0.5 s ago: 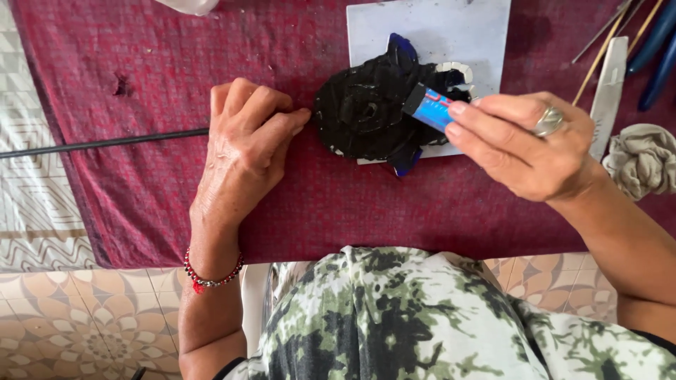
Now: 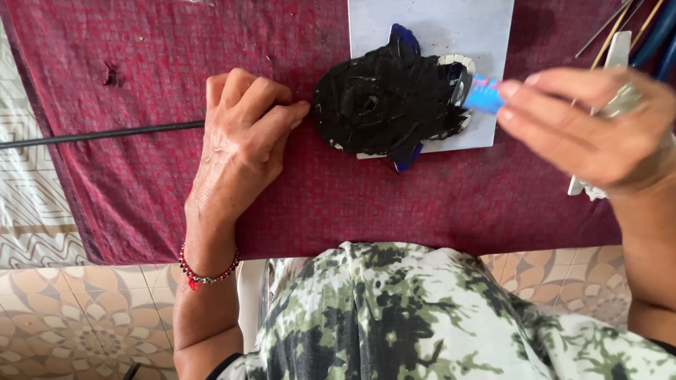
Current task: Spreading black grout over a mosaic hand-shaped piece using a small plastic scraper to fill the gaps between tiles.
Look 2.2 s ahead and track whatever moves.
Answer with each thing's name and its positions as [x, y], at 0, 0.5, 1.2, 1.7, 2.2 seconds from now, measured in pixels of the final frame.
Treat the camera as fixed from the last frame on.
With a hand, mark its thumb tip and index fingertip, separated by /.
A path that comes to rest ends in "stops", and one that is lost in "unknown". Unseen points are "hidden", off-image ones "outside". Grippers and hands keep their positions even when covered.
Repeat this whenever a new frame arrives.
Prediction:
small blue plastic scraper: [478, 93] [425, 119] [401, 148] [459, 122] [453, 124]
right hand: [502, 101]/[498, 109] [459, 122]/[448, 129] [436, 145]/[424, 153] [491, 131]/[480, 140] [494, 134]/[471, 144]

